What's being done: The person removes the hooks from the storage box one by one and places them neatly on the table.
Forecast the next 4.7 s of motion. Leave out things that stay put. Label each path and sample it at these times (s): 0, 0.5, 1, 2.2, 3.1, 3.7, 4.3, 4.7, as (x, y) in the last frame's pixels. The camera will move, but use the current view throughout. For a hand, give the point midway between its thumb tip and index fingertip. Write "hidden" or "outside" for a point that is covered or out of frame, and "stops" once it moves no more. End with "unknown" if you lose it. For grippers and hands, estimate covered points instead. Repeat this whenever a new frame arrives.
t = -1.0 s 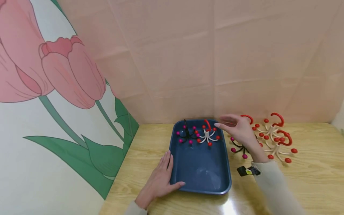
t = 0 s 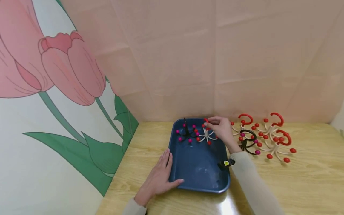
white multi-prong hook with red top and red balls: (206, 133) (207, 133) (206, 133) (206, 131) (215, 129) (241, 146) (250, 164) (249, 166)
right hand: (212, 122) (214, 124) (214, 125) (213, 123) (228, 120) (259, 138) (266, 155) (265, 160)

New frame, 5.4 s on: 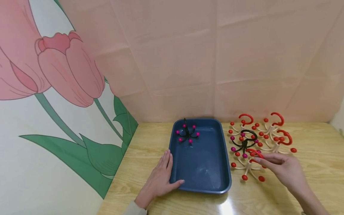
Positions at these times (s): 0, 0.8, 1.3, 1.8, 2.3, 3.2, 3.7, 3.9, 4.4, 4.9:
right hand: (264, 159) (262, 148) (240, 133) (218, 128) (205, 124) (193, 125) stops

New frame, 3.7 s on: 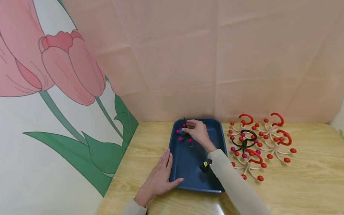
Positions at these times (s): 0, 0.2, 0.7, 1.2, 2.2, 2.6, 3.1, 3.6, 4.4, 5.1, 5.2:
black multi-prong hook with magenta balls: (187, 132) (187, 132) (186, 132) (187, 132) (186, 131) (189, 128) (197, 125) (215, 124) (271, 153) (289, 168) (289, 169)
right hand: (191, 125) (191, 125) (192, 124) (192, 123) (192, 122) (194, 119) (206, 117) (227, 115) (292, 143) (306, 161) (307, 162)

